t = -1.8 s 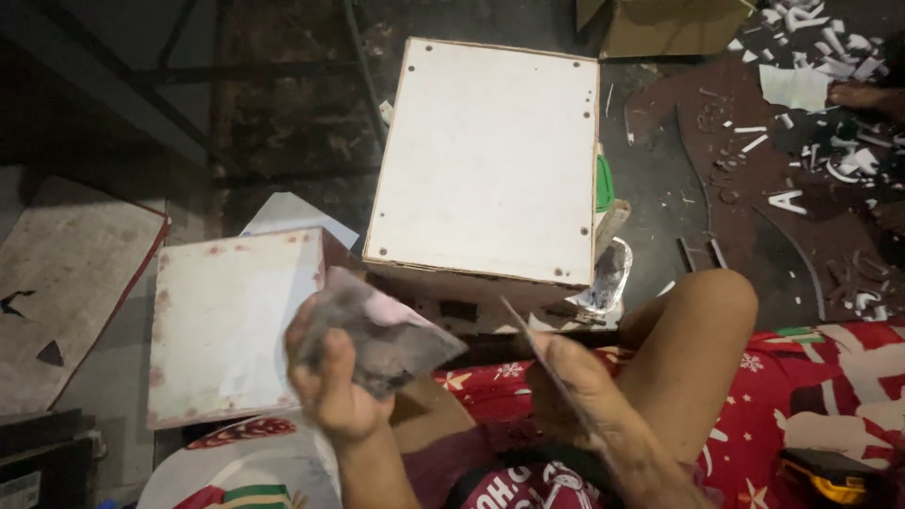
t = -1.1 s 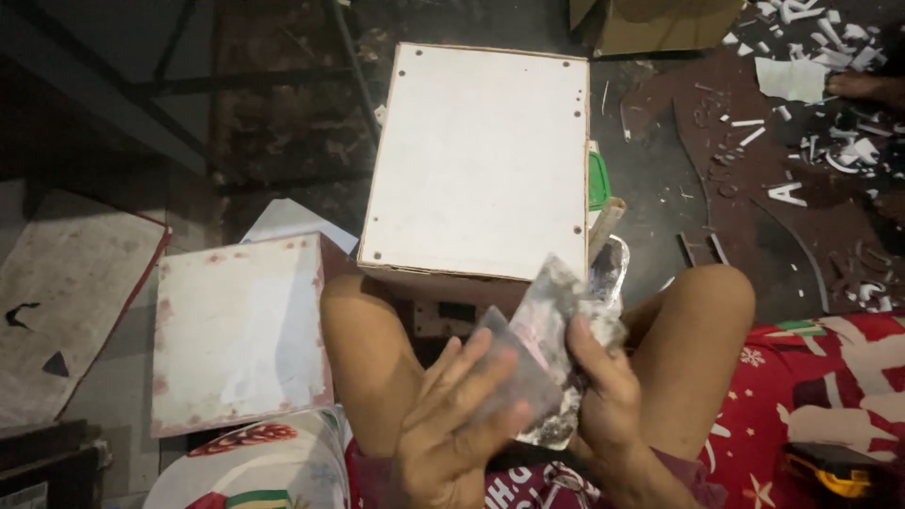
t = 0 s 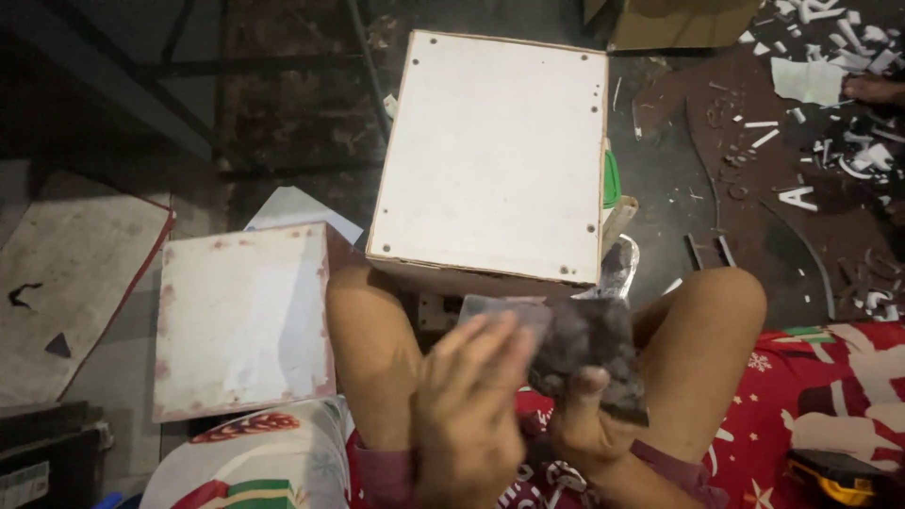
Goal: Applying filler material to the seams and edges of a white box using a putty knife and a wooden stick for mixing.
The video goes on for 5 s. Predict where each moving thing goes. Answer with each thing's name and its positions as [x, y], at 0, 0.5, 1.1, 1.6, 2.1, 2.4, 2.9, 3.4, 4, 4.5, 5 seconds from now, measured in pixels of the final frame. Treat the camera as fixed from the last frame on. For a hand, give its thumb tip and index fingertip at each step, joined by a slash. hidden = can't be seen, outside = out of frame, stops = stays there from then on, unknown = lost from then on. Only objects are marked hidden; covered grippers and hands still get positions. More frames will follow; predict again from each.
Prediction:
small metal putty scraper: [502, 328] [485, 328] [467, 332] [484, 342] [519, 353] [482, 330] [487, 353] [513, 346] [474, 389] [427, 339] [456, 349]
large stained metal putty scraper: [587, 351] [572, 347] [578, 335] [586, 339] [597, 342] [586, 338] [589, 326] [582, 344] [588, 321] [532, 381] [561, 375]
left hand: [507, 384]/[523, 335] [491, 374]/[497, 329] [453, 388]/[448, 347] [465, 393]/[497, 344] [533, 405]/[555, 362] [492, 379]/[506, 335] [471, 401]/[501, 364] [500, 386]/[513, 347] [438, 399]/[432, 348] [396, 350]/[391, 311] unknown
right hand: [595, 362]/[577, 324] [588, 360]/[569, 344] [628, 316]/[602, 280] [636, 330]/[610, 311] [602, 351]/[584, 321] [594, 356]/[576, 324] [619, 338]/[601, 338] [613, 331]/[590, 337] [655, 344]/[594, 324] [553, 365]/[536, 356] [584, 336]/[555, 326]

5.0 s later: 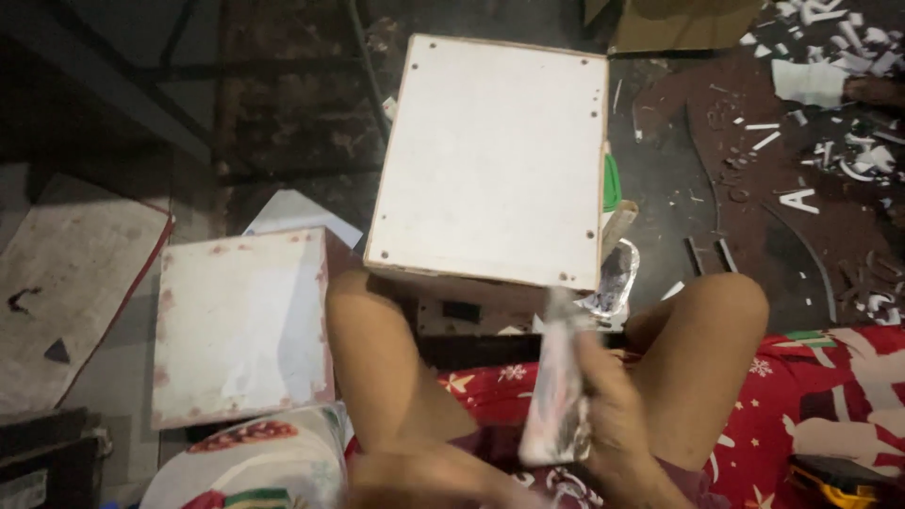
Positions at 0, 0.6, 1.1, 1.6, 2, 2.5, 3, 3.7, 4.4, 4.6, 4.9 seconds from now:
small metal putty scraper: [452, 359] [484, 369] [510, 356] [512, 336] [495, 331] [477, 342] [495, 343] [507, 339] [456, 358] [466, 373] [483, 387]
large stained metal putty scraper: [559, 382] [570, 360] [589, 355] [592, 357] [586, 343] [580, 330] [587, 349] [588, 346] [568, 359] [564, 359] [574, 348]
right hand: [581, 342]/[552, 332] [598, 351]/[583, 317] [598, 377]/[615, 347] [584, 377]/[576, 341] [602, 364]/[584, 345] [617, 348]/[599, 331] [629, 345]/[606, 317] [601, 365]/[586, 343] [609, 347]/[592, 315] [595, 345]/[574, 346] [602, 339]/[591, 370]

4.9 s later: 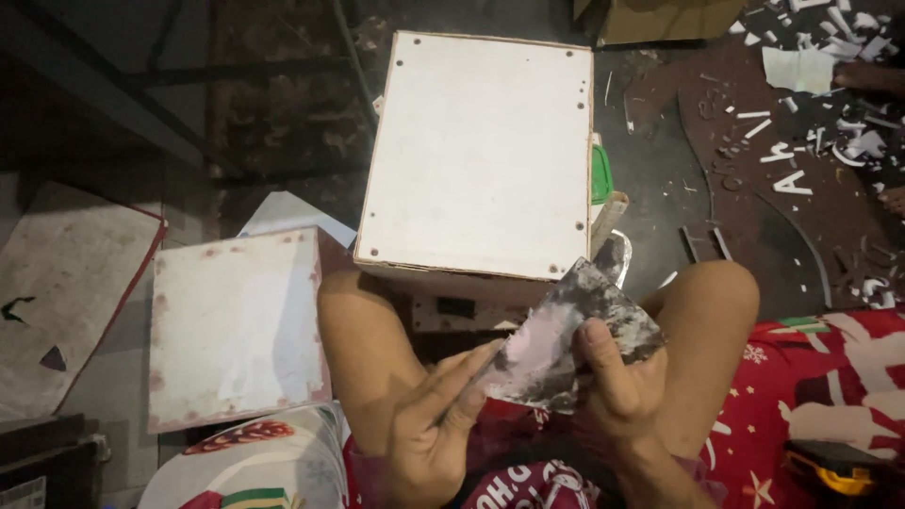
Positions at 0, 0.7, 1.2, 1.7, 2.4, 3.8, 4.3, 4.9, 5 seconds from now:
small metal putty scraper: [478, 379] [410, 375] [380, 406] [453, 376] hidden [478, 338] [473, 366] [487, 414] [506, 433]
large stained metal putty scraper: [568, 339] [483, 446] [556, 312] [548, 369] [540, 401] [572, 359] [569, 363] [585, 386] [572, 408]
left hand: [484, 400]/[493, 353] [376, 354]/[402, 345] [344, 418]/[353, 401] [416, 375]/[411, 350] [382, 457]/[413, 433] [490, 391]/[498, 350] [480, 420]/[488, 375] [490, 471]/[500, 445] [509, 482]/[520, 459]
right hand: [595, 330]/[586, 361] [498, 435]/[465, 417] [610, 316]/[571, 290] [541, 382]/[542, 391] [546, 368]/[521, 369] [579, 374]/[569, 342] [585, 385]/[572, 352] [629, 385]/[597, 375] [614, 394]/[588, 364]

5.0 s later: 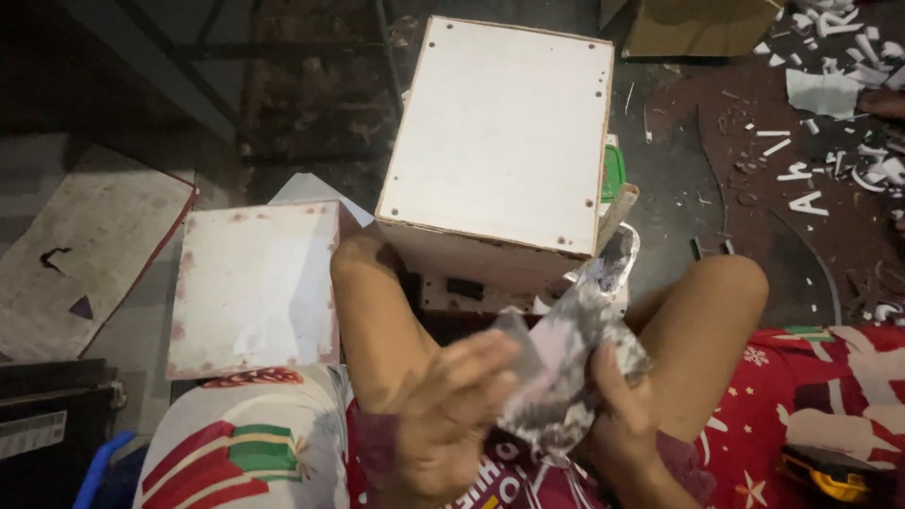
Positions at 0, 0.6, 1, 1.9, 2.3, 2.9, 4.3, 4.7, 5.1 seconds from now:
small metal putty scraper: [506, 361] [463, 336] [471, 371] [479, 322] [420, 328] [432, 320] [474, 354] [434, 322] [451, 343]
large stained metal putty scraper: [568, 365] [608, 327] [567, 319] [556, 316] [560, 318] [546, 336] [563, 308] [573, 315] [565, 313]
left hand: [505, 408]/[517, 381] [442, 385]/[472, 343] [447, 366]/[454, 330] [476, 357]/[496, 326] [426, 337]/[417, 313] [399, 334]/[414, 319] [450, 356]/[463, 337] [399, 338]/[424, 333] [424, 372]/[425, 343]
right hand: [609, 352]/[586, 326] [661, 330]/[635, 289] [596, 334]/[576, 306] [575, 294]/[578, 256] [604, 305]/[580, 298] [588, 315]/[569, 312] [595, 294]/[576, 304] [606, 294]/[595, 282] [597, 296]/[581, 304]

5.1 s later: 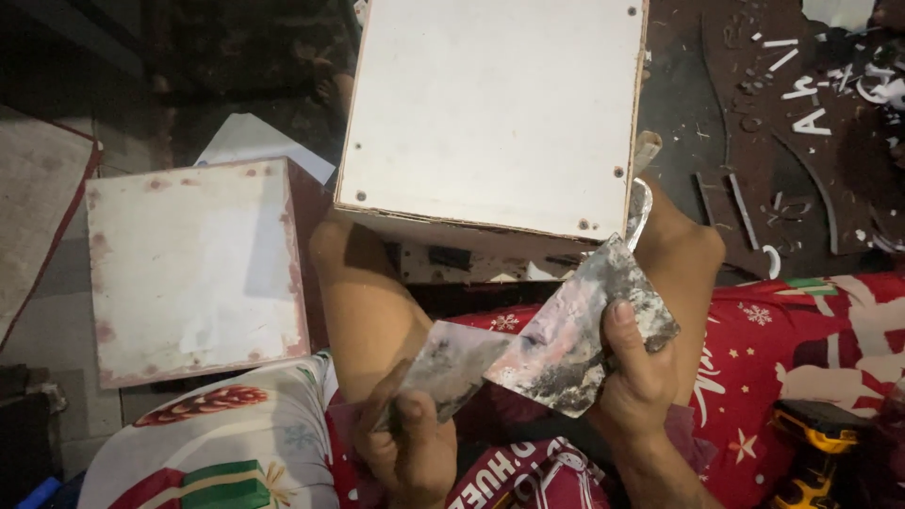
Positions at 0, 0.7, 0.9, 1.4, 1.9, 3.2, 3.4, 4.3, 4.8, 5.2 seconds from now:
small metal putty scraper: [445, 370] [457, 390] [373, 359] [360, 370] [471, 371] [522, 345] [490, 332] [506, 367] [461, 300] [460, 268]
large stained metal putty scraper: [583, 328] [603, 305] [505, 413] [570, 318] [567, 345] [592, 323] [576, 342] [579, 360] [763, 210] [589, 81]
left hand: [415, 410]/[413, 371] [441, 399]/[444, 371] [317, 329]/[351, 311] [338, 380]/[346, 366] [442, 379]/[436, 335] [521, 407]/[553, 359] [487, 382]/[501, 343] [489, 378]/[493, 326] [479, 333]/[487, 305] [462, 281]/[495, 264]
right hand: [624, 310]/[601, 317] [631, 279]/[631, 186] [522, 385]/[507, 375] [626, 312]/[597, 291] [567, 374]/[552, 375] [615, 337]/[593, 321] [623, 331]/[595, 325] [578, 363]/[566, 332] [871, 206]/[813, 160] [679, 46]/[613, 15]

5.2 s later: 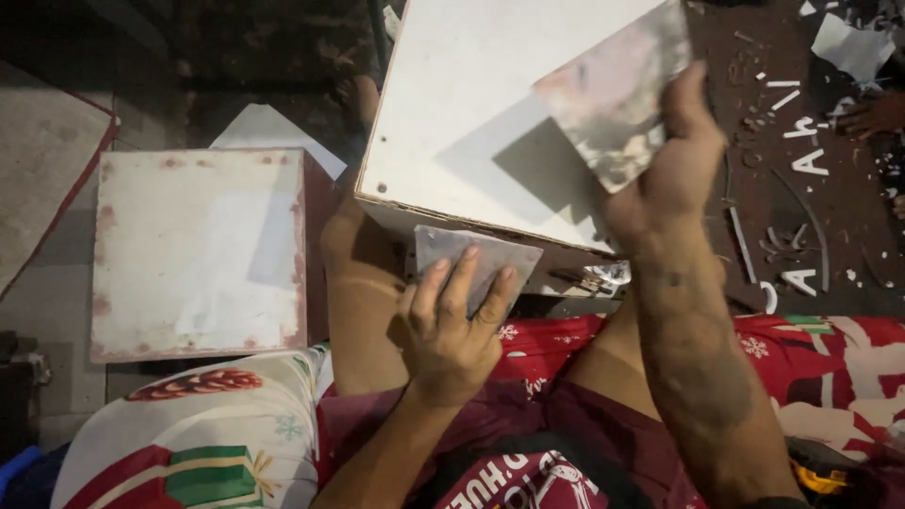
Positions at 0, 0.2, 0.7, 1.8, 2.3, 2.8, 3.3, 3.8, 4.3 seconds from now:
small metal putty scraper: [474, 269] [480, 258] [479, 253] [474, 255] [470, 307] [445, 329] [486, 358] [464, 367] [394, 289]
large stained metal putty scraper: [619, 96] [615, 103] [609, 107] [600, 109] [607, 111] [563, 318] [601, 307] [581, 334] [709, 213]
large white wooden box with screws: [523, 99] [520, 102] [515, 101] [513, 106] stops
left hand: [474, 282]/[511, 267] [479, 276]/[516, 253] [478, 260]/[517, 246] [470, 268]/[511, 253] [467, 338]/[485, 300] [427, 370]/[436, 318] [468, 385]/[492, 343] [445, 388]/[431, 338] [397, 344]/[401, 298]
right hand: [712, 70]/[649, 34] [697, 78]/[640, 48] [687, 87]/[628, 61] [680, 90]/[624, 63] [691, 94]/[636, 60] [608, 294]/[588, 281] [641, 285]/[628, 283] [630, 361]/[604, 318] [769, 216]/[744, 206]

